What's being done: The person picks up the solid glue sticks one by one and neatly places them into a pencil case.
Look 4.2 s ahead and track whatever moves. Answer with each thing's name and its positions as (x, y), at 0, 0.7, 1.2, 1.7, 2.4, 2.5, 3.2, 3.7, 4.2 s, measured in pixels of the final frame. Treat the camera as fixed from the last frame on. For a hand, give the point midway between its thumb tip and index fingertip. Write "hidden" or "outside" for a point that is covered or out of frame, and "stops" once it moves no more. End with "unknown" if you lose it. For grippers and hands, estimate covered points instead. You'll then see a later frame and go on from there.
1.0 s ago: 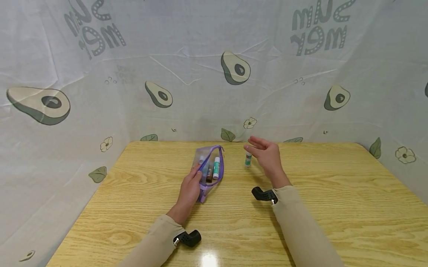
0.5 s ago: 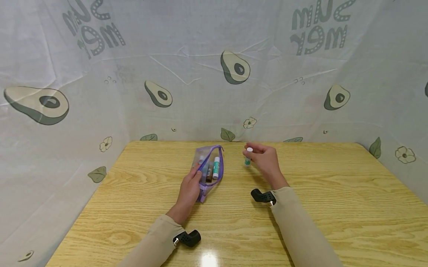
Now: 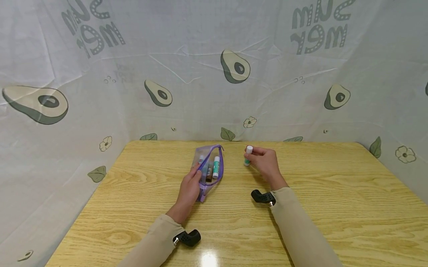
white and teal glue stick: (248, 156) (248, 154) (243, 153) (233, 152) (221, 155) (220, 155) (217, 156) (217, 161) (218, 165)
right hand: (250, 150) (250, 149) (245, 148) (235, 148) (223, 151) (221, 151) (219, 152) (220, 155) (222, 160)

